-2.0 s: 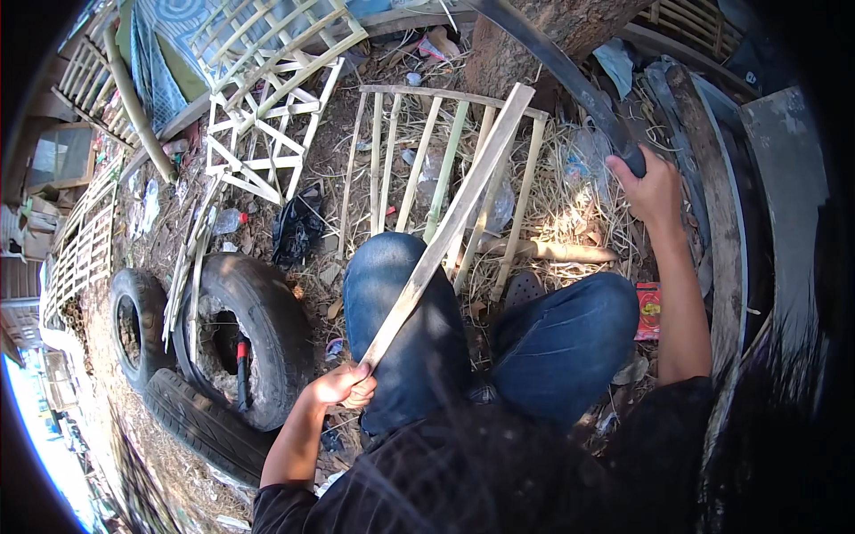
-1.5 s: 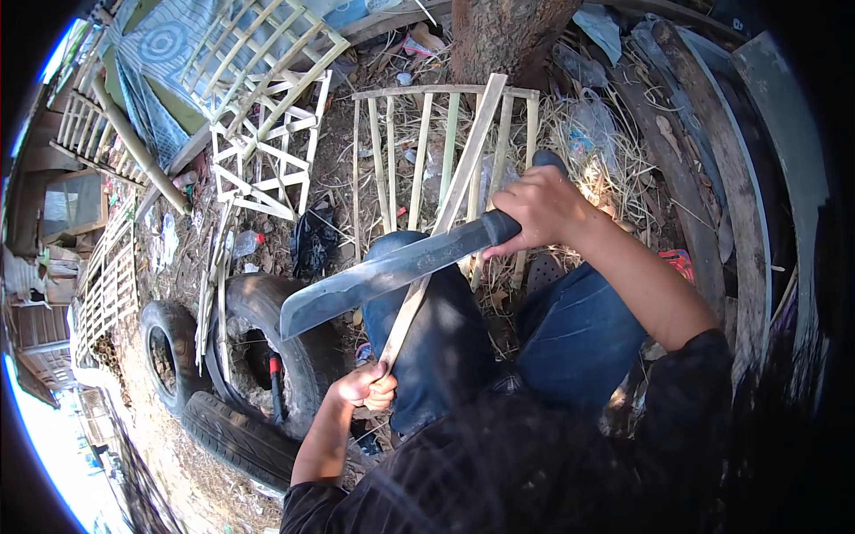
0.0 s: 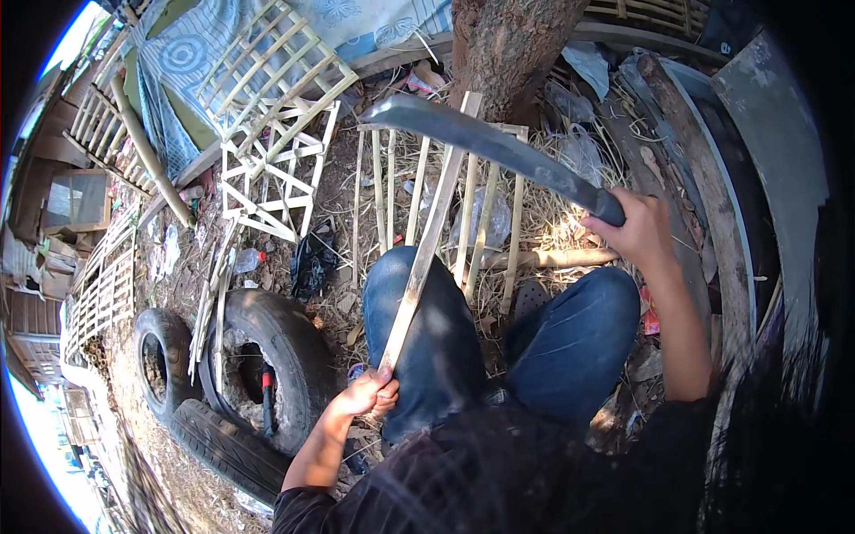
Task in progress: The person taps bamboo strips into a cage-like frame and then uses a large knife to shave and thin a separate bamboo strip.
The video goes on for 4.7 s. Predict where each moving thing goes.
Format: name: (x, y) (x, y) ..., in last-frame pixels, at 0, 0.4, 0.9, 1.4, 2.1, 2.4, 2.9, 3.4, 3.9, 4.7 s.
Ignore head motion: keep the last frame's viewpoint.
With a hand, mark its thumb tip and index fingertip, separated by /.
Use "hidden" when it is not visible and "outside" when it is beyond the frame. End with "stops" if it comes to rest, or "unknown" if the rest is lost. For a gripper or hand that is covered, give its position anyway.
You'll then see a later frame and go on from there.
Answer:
left hand: (385, 364)/(375, 396) (393, 371)/(383, 401) (394, 368)/(384, 400) (400, 374)/(394, 405) (384, 373)/(370, 399) (379, 376)/(366, 402) (360, 365)/(352, 397) (357, 366)/(344, 397) (359, 378)/(350, 407) (401, 395)/(378, 405)
right hand: (584, 221)/(612, 201) (481, 251)/(506, 216) (545, 166)/(570, 152) (489, 231)/(515, 201) (518, 176)/(549, 165) (484, 228)/(514, 198) (519, 171)/(545, 170) (489, 201)/(517, 184) (586, 144)/(613, 146) (471, 276)/(500, 231)

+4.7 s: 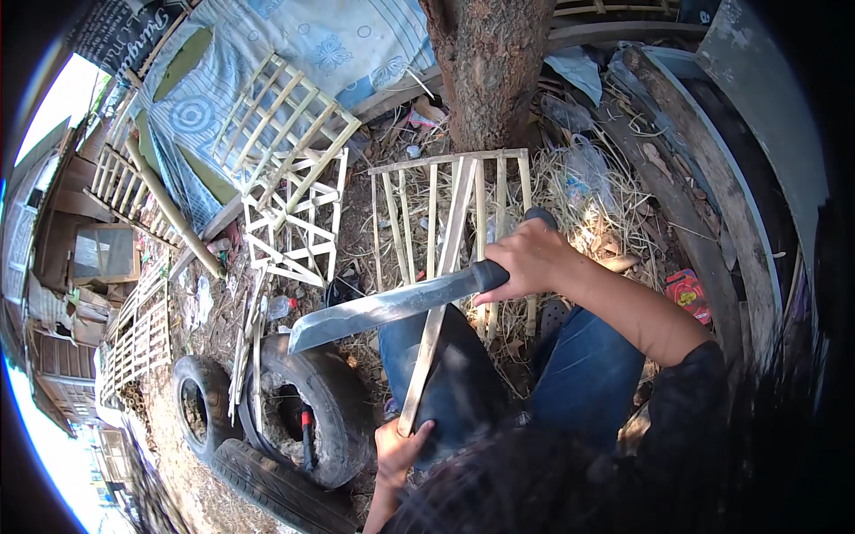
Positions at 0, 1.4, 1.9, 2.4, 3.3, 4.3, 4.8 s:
left hand: (430, 424)/(410, 435) (405, 410)/(400, 428) (422, 416)/(423, 444) (434, 419)/(433, 446) (433, 419)/(428, 445) (425, 418)/(413, 443) (425, 415)/(419, 444)
right hand: (481, 308)/(506, 260) (537, 196)/(556, 195) (468, 331)/(494, 293) (479, 308)/(509, 278) (489, 251)/(522, 233) (549, 166)/(574, 177) (477, 281)/(505, 254)

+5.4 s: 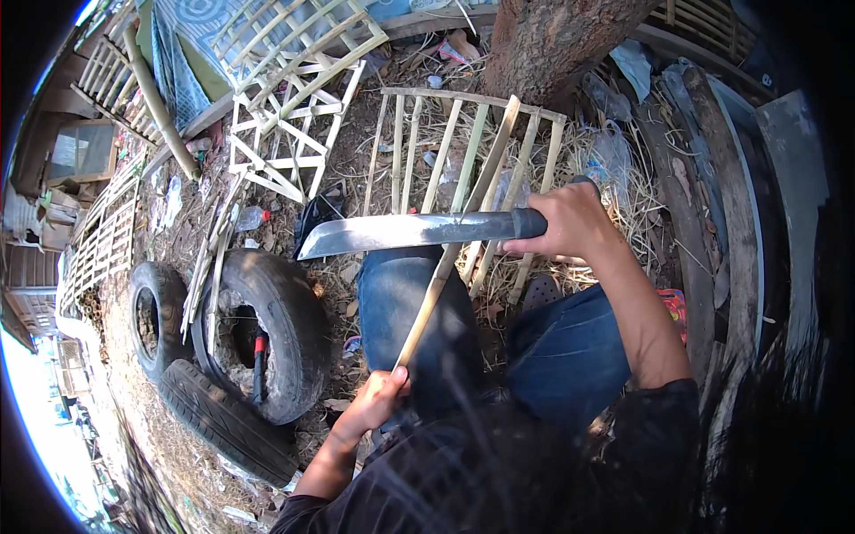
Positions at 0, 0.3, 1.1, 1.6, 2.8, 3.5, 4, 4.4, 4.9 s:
left hand: (400, 363)/(395, 399) (395, 373)/(386, 401) (396, 375)/(388, 406) (402, 377)/(394, 399) (409, 365)/(398, 381) stops
right hand: (507, 250)/(539, 221) (619, 150)/(635, 162) (578, 146)/(600, 166) (521, 248)/(522, 228) (517, 253)/(522, 247) (525, 261)/(526, 249) (527, 269)/(527, 258) (529, 271)/(537, 258) (527, 300)/(529, 282)

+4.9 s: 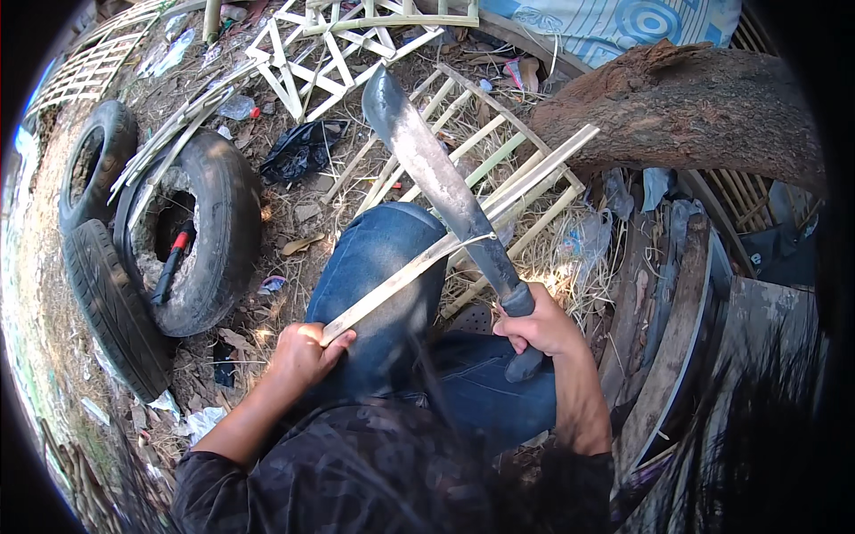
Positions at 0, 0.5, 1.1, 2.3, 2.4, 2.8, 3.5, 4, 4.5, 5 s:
right hand: (496, 329)/(506, 314) (490, 332)/(498, 324) (488, 345)/(497, 336) (473, 349)/(483, 342) (472, 357)/(484, 345) (474, 348)/(483, 345) (468, 361)/(478, 350) (465, 362)/(475, 352) (470, 352)/(479, 348) (468, 352)/(475, 346)

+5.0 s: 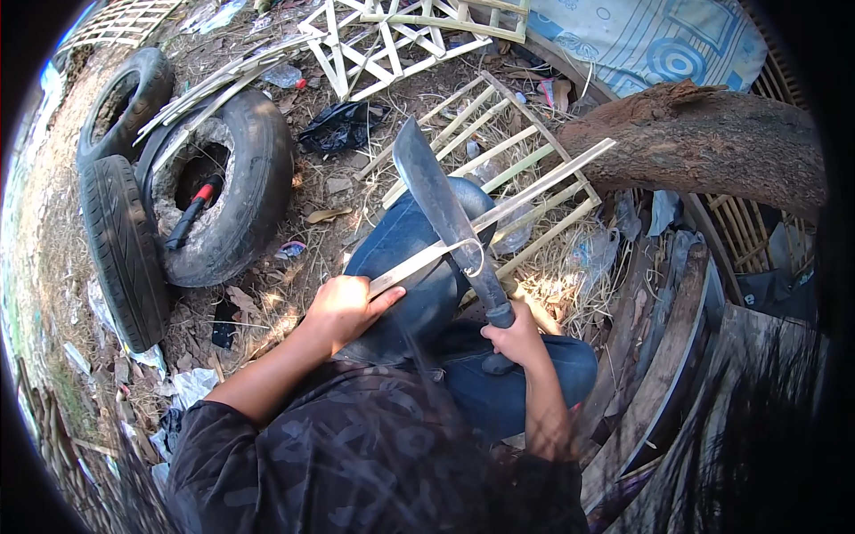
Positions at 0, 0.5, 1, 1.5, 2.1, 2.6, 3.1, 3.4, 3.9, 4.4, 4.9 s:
left hand: (401, 296)/(362, 302) (363, 321)/(329, 319) (370, 297)/(351, 295) (380, 286)/(363, 288) (389, 284)/(370, 288) (390, 284)/(372, 286) (386, 284)/(372, 288) (388, 285)/(371, 292) (346, 295)/(342, 272) (380, 277)/(379, 259) (392, 275)/(405, 262)
right hand: (486, 329)/(493, 325) (481, 333)/(489, 327) (483, 335)/(492, 330) (486, 332)/(495, 328) (475, 333)/(485, 331) (468, 339)/(476, 337) (455, 352)/(463, 346) (444, 350)/(454, 346) (435, 356)/(447, 351) (443, 348)/(454, 347) (463, 357)/(473, 350)

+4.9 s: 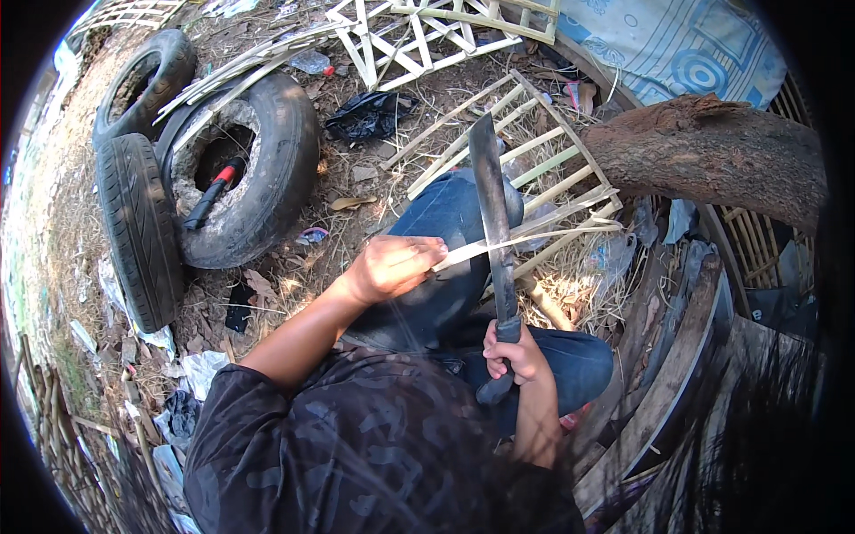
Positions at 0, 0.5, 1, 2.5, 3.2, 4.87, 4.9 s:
left hand: (423, 265)/(439, 254) (423, 267)/(439, 251) (426, 267)/(439, 251) (429, 266)/(434, 256) (393, 302)/(409, 279) (377, 173)/(384, 144) (355, 144)/(360, 118)
right hand: (486, 351)/(495, 345) (473, 358)/(486, 351) (470, 357)/(482, 350) (497, 321)/(512, 323) (487, 269)/(495, 279) (581, 309)/(597, 292) (589, 314)/(606, 298)

